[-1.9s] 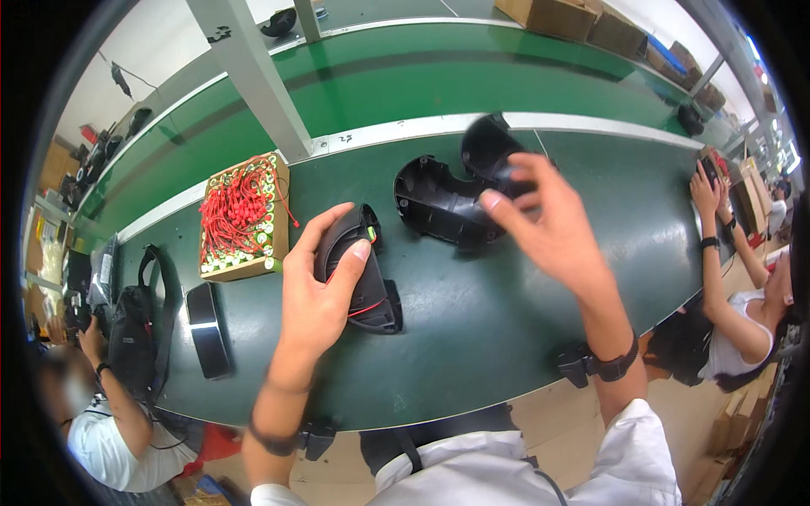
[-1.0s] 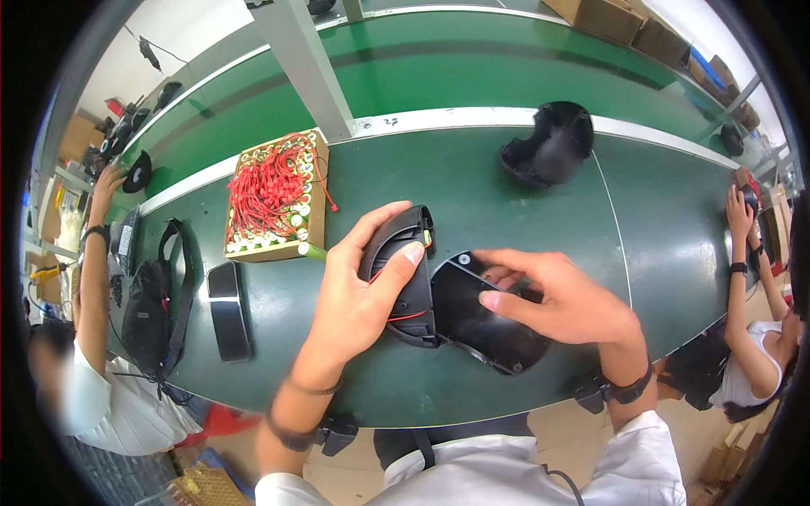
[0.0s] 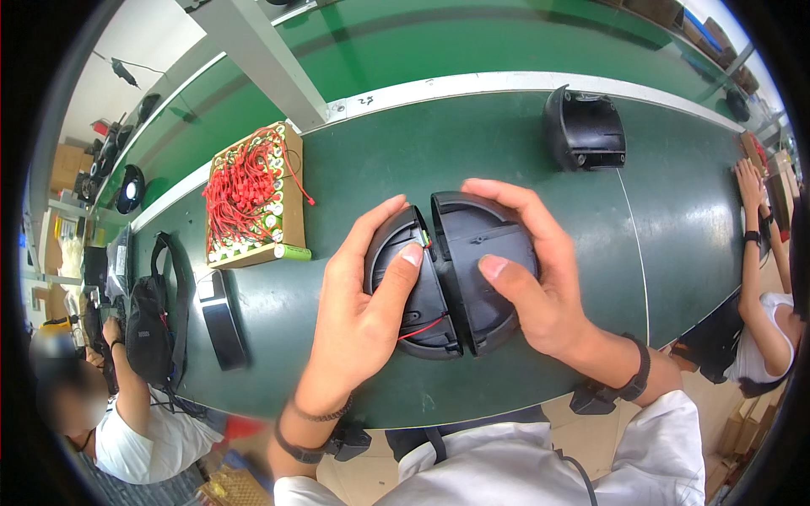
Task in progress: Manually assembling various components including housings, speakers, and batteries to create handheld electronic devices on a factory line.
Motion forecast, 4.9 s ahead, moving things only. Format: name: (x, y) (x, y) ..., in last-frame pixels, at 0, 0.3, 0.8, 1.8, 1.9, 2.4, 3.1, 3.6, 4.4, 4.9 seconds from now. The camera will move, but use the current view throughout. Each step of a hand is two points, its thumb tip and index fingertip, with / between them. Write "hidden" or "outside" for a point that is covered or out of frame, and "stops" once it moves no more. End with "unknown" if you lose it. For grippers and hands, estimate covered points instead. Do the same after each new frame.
black speaker housing half with red wires: (413, 283) (410, 281) (412, 283) (415, 286) (416, 285) (419, 290) (401, 303) (408, 330) (417, 370) (391, 294)
black housing cover half: (483, 271) (475, 275) (477, 277) (476, 281) (477, 280) (477, 286) (472, 297) (488, 322) (484, 355) (463, 284)
left hand: (415, 248)/(406, 211) (422, 250)/(420, 208) (425, 251)/(426, 211) (418, 249)/(429, 206) (415, 247)/(431, 204) (413, 262)/(425, 213) (410, 297)/(414, 228) (398, 338)/(427, 267) (403, 359)/(435, 300) (349, 241)/(399, 218)
right hand: (481, 267)/(471, 191) (475, 269)/(457, 194) (480, 274)/(461, 201) (482, 281)/(468, 209) (482, 280)/(469, 208) (482, 280)/(462, 213) (474, 329)/(450, 243) (493, 352)/(461, 271) (471, 388)/(461, 316) (469, 319)/(477, 171)

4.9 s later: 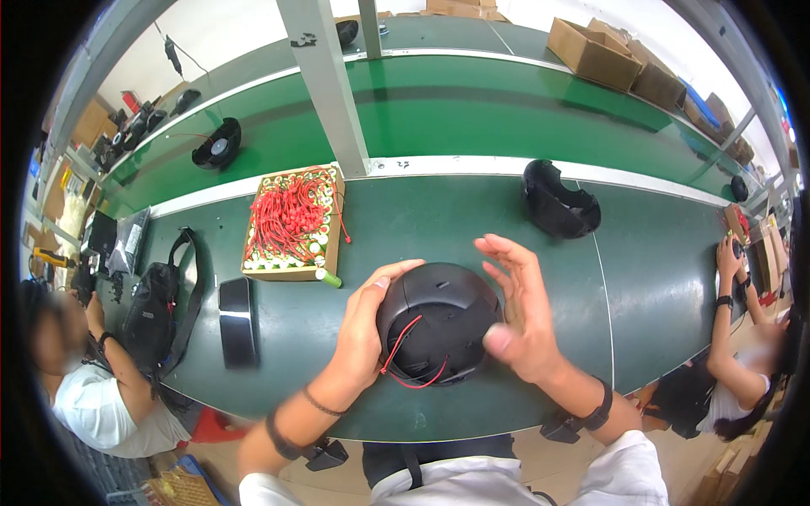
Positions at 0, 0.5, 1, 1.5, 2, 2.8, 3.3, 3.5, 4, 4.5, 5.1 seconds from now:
black speaker housing half with red wires: (408, 324) (397, 314) (395, 309) (415, 301) (429, 305) outside (486, 73) (508, 88) (421, 54) stops
black housing cover half: (466, 323) (454, 333) (444, 342) (450, 336) (449, 342) outside (512, 72) (533, 91) (480, 53) stops
black speaker housing half with red wires: (218, 145) (218, 145) (218, 145) (218, 145) (218, 145) (218, 145) (218, 145) (218, 145) (218, 145) (288, 117) (217, 175)
left hand: (383, 275)/(422, 265) (360, 270)/(394, 245) (350, 280)/(399, 255) (369, 279)/(409, 255) (357, 258)/(372, 242) (391, 265)/(414, 268) (400, 270)/(421, 274) (404, 271)/(422, 274) (408, 269)/(427, 272) (419, 271)/(433, 273) (410, 260)/(427, 249)
right hand: (474, 343)/(491, 238) (434, 392)/(471, 267) (417, 391)/(478, 262) (415, 386)/(490, 256) (430, 381)/(484, 277) (514, 104)/(547, 57) (510, 118)/(544, 81) (529, 134)/(559, 93) (438, 108)/(420, 86) (379, 127)/(355, 118) (509, 139)/(504, 140)

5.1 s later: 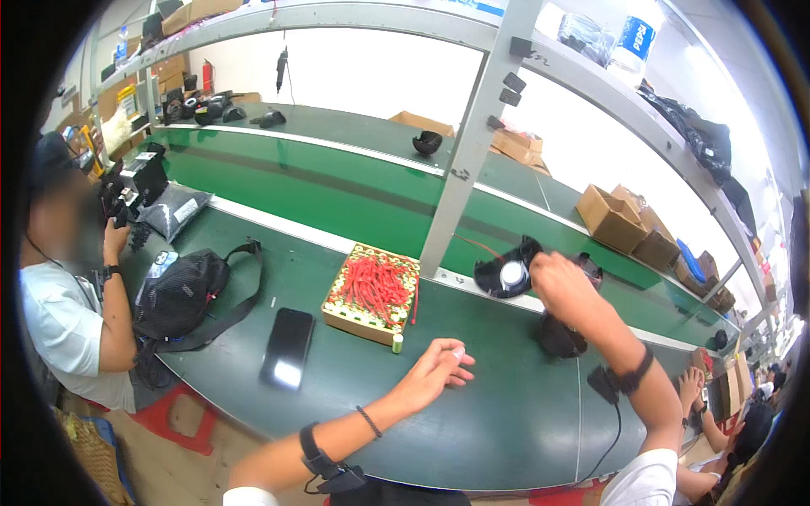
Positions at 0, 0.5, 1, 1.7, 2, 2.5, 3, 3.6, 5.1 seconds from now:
black speaker housing half with red wires: (509, 271) (489, 359) (485, 444) (489, 393) (486, 391) (481, 392) (487, 375) (493, 385) (498, 390)
green battery with red lead: (397, 343) (397, 343) (424, 332) (541, 333) (543, 355) (545, 376) (542, 366) (568, 364) (484, 411)
left hand: (457, 350)/(464, 346) (462, 359)/(468, 339) (469, 423)/(500, 411) (445, 389)/(464, 374) (446, 388)/(462, 374) (442, 389)/(459, 371) (476, 411)/(448, 332) (459, 438)/(471, 350) (462, 437)/(487, 365)
right hand: (544, 285)/(541, 285) (571, 308)/(557, 314) (415, 339)/(421, 333) (547, 343)/(543, 335) (544, 372)/(547, 354) (539, 385)/(539, 366) (541, 385)/(532, 360) (569, 378)/(578, 340) (480, 430)/(489, 418)

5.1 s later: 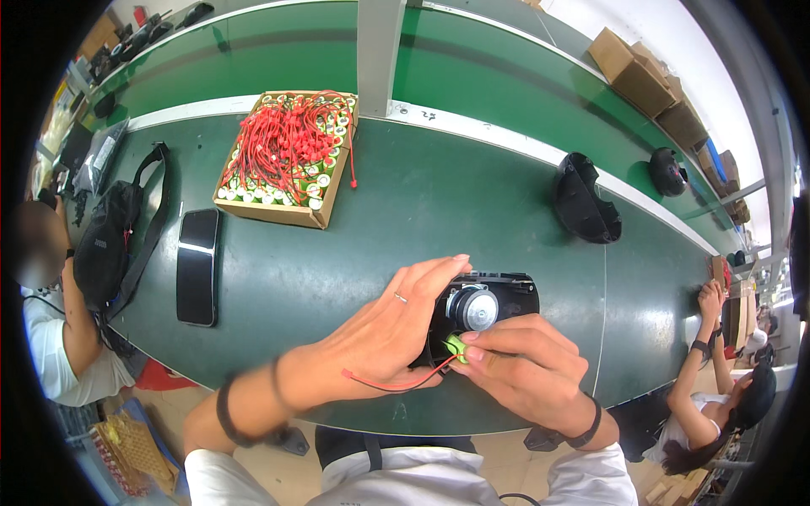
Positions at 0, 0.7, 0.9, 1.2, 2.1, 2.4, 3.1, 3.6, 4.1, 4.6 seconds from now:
black speaker housing half with red wires: (483, 310) (481, 311) (482, 311) (478, 308) (450, 309) (445, 311) (441, 315) (445, 319) (451, 316) (450, 314)
green battery with red lead: (458, 348) (455, 346) (456, 343) (449, 339) (418, 311) (412, 315) (410, 318) (405, 322) (411, 319) (415, 316)
left hand: (439, 362)/(466, 255) (438, 367)/(462, 255) (440, 373)/(462, 256) (437, 364)/(458, 251) (389, 376)/(388, 263) (377, 333)/(379, 310) (404, 360)/(406, 350) (397, 356)/(399, 351) (404, 355)/(406, 346) (399, 370)/(357, 297)
right hand: (458, 363)/(471, 351) (456, 360)/(472, 349) (461, 357)/(469, 346) (452, 364)/(459, 342) (466, 356)/(477, 275) (465, 355)/(476, 281) (459, 358)/(477, 292) (460, 364)/(482, 291) (459, 357)/(428, 334) (466, 354)/(434, 330)

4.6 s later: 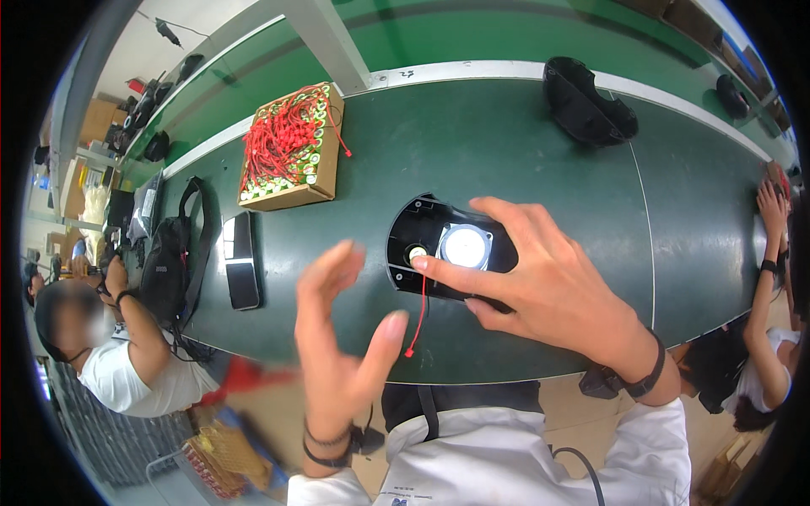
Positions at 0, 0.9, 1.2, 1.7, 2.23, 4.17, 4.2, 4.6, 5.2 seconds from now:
black speaker housing half with red wires: (453, 249) (467, 248) (473, 246) (472, 248) (477, 250) (488, 241) (488, 242) (458, 243) (441, 251)
green battery with red lead: (418, 257) (431, 251) (436, 253) (437, 257) (442, 260) (427, 219) (427, 217) (421, 192) (439, 204)
left hand: (406, 312)/(352, 247) (445, 276)/(413, 192) (449, 276)/(413, 194) (450, 277)/(413, 196) (448, 276)/(415, 197) (431, 233)/(438, 196) (430, 230)/(436, 193) (401, 202)/(413, 176) (429, 218)/(436, 198)
right hand: (488, 292)/(429, 265) (491, 292)/(450, 233) (519, 295)/(510, 228) (538, 282)/(531, 262) (534, 300)/(530, 277) (462, 331)/(451, 308) (461, 335)/(449, 311) (594, 269)/(602, 227) (456, 275)/(444, 209)

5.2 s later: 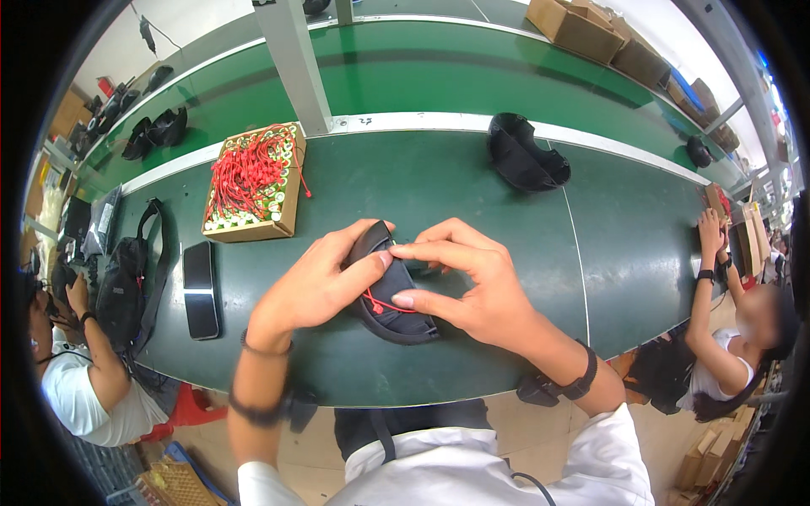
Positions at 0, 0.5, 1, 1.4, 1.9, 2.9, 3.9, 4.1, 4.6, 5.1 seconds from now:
black housing cover half: (526, 156) (526, 156) (526, 156) (526, 156) (526, 156) (526, 156) (456, 270) (460, 274) (486, 275) (461, 274)
black speaker housing half with red wires: (392, 286) (392, 281) (394, 281) (394, 280) (400, 285) (397, 286) (403, 282) (406, 284) (403, 282) (412, 291)
green battery with red lead: (391, 244) hidden hidden hidden (400, 244) (397, 248) (405, 242) (408, 241) (410, 239) hidden
left hand: (382, 256)/(386, 239) (390, 257)/(386, 238) (386, 257)/(386, 241) (387, 253)/(385, 243) (390, 253)/(386, 239) (387, 255)/(380, 240) (396, 246)/(391, 232) (402, 244)/(394, 228) (398, 248)/(397, 235) (407, 257)/(403, 232)
right hand: (407, 306)/(398, 249) (386, 311)/(406, 259) (376, 301)/(405, 259) (374, 299)/(403, 256) (551, 160)/(572, 137) (421, 265)/(428, 234) (468, 263)/(475, 217) (459, 261)/(455, 218) (500, 327)/(513, 287) (453, 266)/(454, 228)

